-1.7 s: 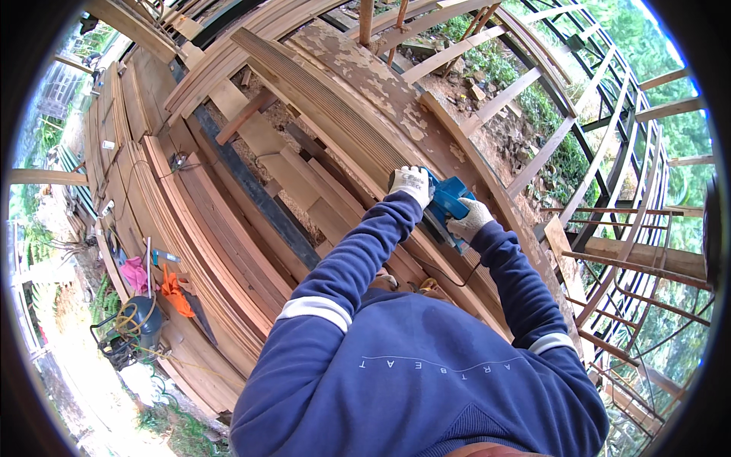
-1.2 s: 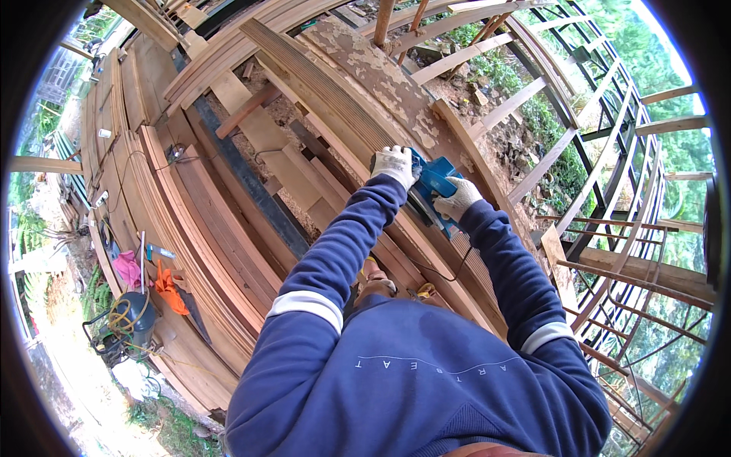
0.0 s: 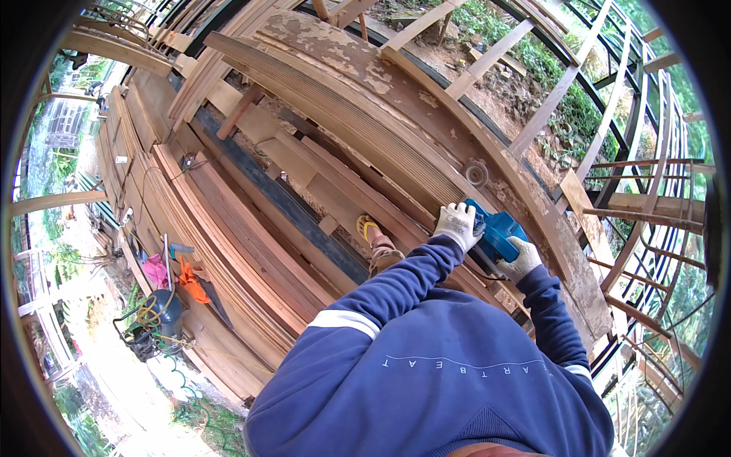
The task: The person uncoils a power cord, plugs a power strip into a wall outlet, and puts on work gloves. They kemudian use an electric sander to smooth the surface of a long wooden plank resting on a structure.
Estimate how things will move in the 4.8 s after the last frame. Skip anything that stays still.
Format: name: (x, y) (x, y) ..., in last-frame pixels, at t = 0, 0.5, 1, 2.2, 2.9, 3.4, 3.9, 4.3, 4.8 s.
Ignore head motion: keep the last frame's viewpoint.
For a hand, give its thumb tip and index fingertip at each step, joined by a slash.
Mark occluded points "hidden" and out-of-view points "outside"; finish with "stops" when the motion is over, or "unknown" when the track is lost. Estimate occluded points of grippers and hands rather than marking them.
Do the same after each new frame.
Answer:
blue electric sander: (495, 234) (469, 205) (398, 147) (489, 230) (461, 193) (527, 279) (522, 266) (487, 220) (440, 171)
left hand: (482, 229)/(469, 211) (452, 200)/(435, 178) (341, 233)/(326, 222) (368, 232)/(360, 218) (350, 252)/(342, 245) (342, 246)/(337, 242) (357, 256)/(350, 248) (451, 218)/(447, 192) (425, 173)/(424, 146)
right hand: (499, 262)/(503, 248) (474, 230)/(478, 217) (406, 160)/(413, 150) (497, 258)/(498, 229) (455, 213)/(456, 192) (527, 302)/(533, 278) (525, 291)/(531, 266) (493, 245)/(494, 219) (445, 193)/(445, 165)

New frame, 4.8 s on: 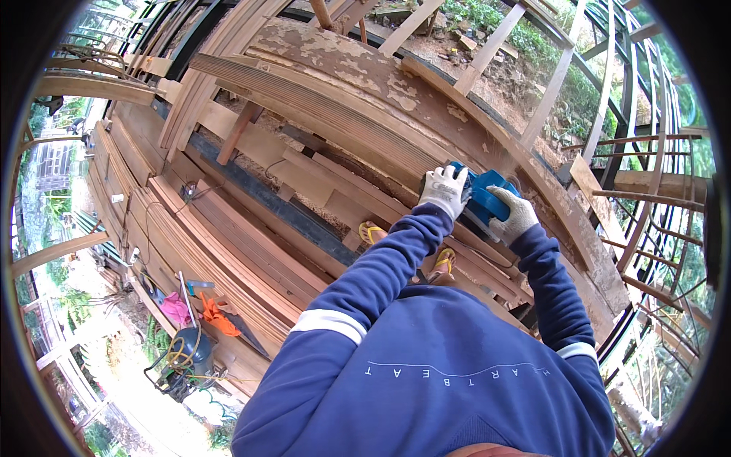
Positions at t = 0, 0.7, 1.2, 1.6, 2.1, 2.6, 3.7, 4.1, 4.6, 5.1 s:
blue electric sander: (484, 195) (353, 119) (300, 92) (253, 78) (222, 65) (202, 62) (238, 68) (310, 103) (287, 88) (227, 65)
left hand: (466, 196)/(463, 168) (325, 250)/(310, 239) (327, 298)/(323, 299) (287, 253)/(285, 255) (265, 246)/(264, 249) (211, 147)/(206, 144) (238, 76)/(232, 61) (305, 119)/(303, 94) (264, 160)/(261, 150) (242, 196)/(238, 194)
right hand: (494, 221)/(491, 190) (368, 121)/(365, 102) (304, 88)/(306, 76) (256, 76)/(262, 64) (221, 61)/(227, 52) (203, 58)/(209, 54) (228, 75)/(228, 61) (308, 119)/(302, 92) (297, 104)/(293, 81) (233, 68)/(231, 54)

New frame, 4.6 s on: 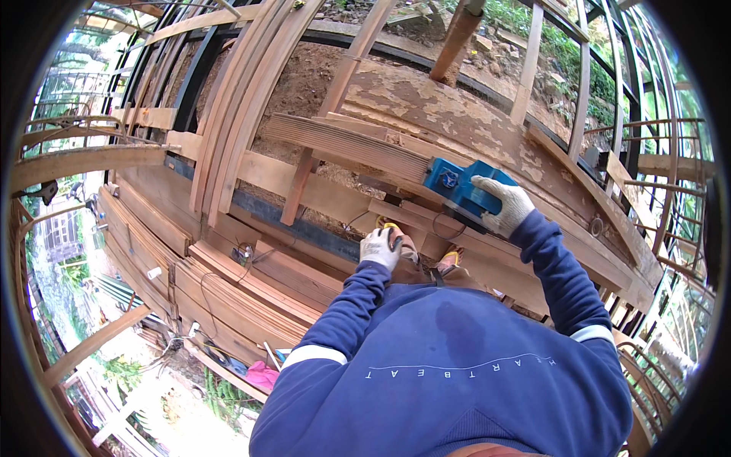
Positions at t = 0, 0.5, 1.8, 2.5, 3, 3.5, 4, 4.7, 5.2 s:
blue electric sander: (468, 189) (358, 143) (282, 122) (320, 131) (324, 131) (527, 216) (506, 202) (513, 206) (595, 271)
left hand: (399, 242)/(388, 230) (361, 274)/(351, 270) (363, 286)/(356, 287) (366, 284)/(359, 284) (367, 276)/(357, 274) (403, 288)/(393, 286) (420, 250)/(408, 239) (462, 202)/(456, 177) (414, 311)/(403, 310)
right hand: (489, 212)/(475, 181) (376, 152)/(360, 128) (279, 115)/(277, 106) (330, 130)/(322, 112) (329, 130)/(322, 114) (548, 237)/(540, 210) (524, 220)/(512, 194) (509, 227)/(508, 210) (603, 292)/(604, 269)

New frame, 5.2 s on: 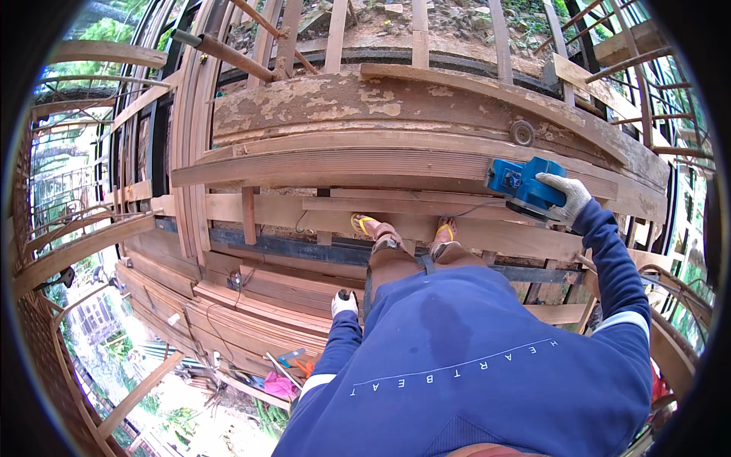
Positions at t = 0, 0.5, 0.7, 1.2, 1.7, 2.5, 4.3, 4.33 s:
blue electric sander: (527, 185) (420, 155) (368, 155) (244, 169) (287, 166) (310, 158) (312, 150) (304, 152)
left hand: (351, 291)/(344, 293) (351, 270)/(348, 265) (346, 279)/(345, 279) (343, 282)/(343, 281) (361, 294)/(360, 292) (394, 302)/(393, 299) stops
right hand: (552, 209)/(538, 178) (447, 174)/(426, 148) (393, 169)/(371, 146) (252, 172)/(247, 158) (297, 164)/(283, 148) (313, 153)/(301, 140) (318, 144)/(309, 131) (307, 145)/(299, 133)

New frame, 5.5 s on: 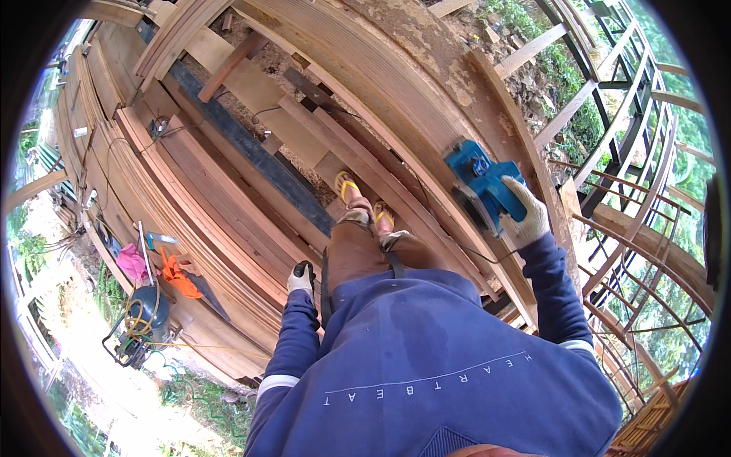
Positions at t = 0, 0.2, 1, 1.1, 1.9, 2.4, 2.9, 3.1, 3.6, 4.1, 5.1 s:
blue electric sander: (484, 183) (448, 133) (359, 51) (399, 89) (511, 222) (479, 165) (537, 280) (542, 300) (535, 260) (516, 208) (549, 307)
left hand: (306, 264)/(307, 261) (301, 258)/(301, 254) (293, 262)/(292, 259) (299, 265)/(298, 261) (335, 273)/(334, 270) (397, 182)/(390, 165) (355, 266)/(349, 262) (349, 304)/(346, 302) (371, 279)/(370, 273) (347, 268)/(348, 263) (393, 307)/(390, 301)
right hand: (506, 214)/(506, 181) (471, 159)/(469, 127) (372, 46)/(370, 30) (413, 90)/(410, 68) (523, 249)/(527, 221) (480, 186)/(482, 164) (538, 301)/(545, 279) (544, 319)/(552, 300) (535, 278)/(541, 257) (502, 227)/(505, 209) (547, 324)/(554, 308)

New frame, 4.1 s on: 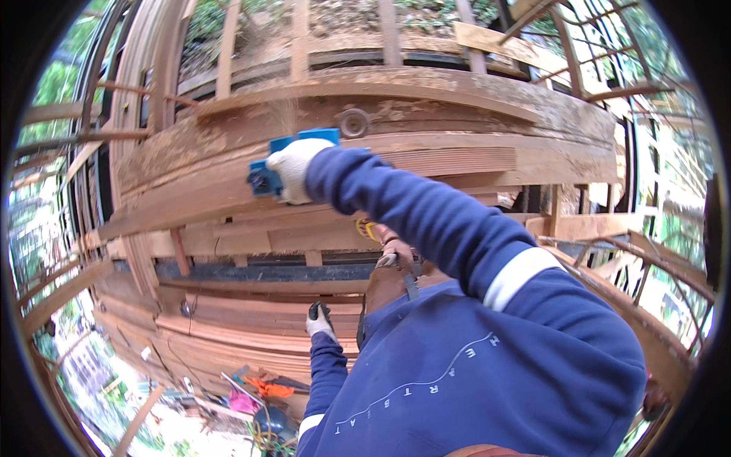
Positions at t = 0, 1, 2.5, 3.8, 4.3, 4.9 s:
blue electric sander: (288, 163) (510, 163) (480, 156) (528, 161) (448, 162) (530, 158)
black power cord: hidden hidden (445, 241) (514, 276) (489, 264) (523, 271)
left hand: (318, 303)/(317, 299) (384, 301)/(380, 297) (400, 280)/(390, 275) (498, 299)/(489, 297) (487, 296)/(480, 297) (511, 287)/(504, 282)
right hand: (290, 193)/(285, 176) (534, 181)/(518, 157) (512, 162)/(487, 138) (557, 171)/(536, 150) (472, 160)/(448, 144) (556, 163)/(535, 144)

